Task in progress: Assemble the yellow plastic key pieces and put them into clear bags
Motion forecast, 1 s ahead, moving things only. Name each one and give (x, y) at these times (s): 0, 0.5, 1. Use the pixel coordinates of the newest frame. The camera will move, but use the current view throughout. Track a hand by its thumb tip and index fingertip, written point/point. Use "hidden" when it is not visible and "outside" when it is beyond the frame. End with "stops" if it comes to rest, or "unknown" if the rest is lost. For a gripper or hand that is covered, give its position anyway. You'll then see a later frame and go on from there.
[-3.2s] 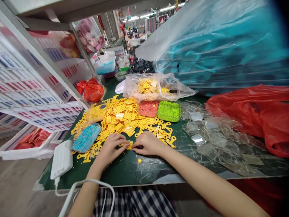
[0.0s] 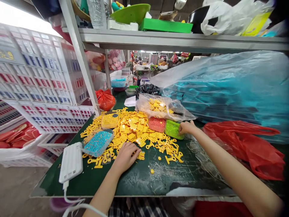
right hand: (180, 135)/(180, 133) (180, 133)/(180, 133) (176, 129)/(177, 130)

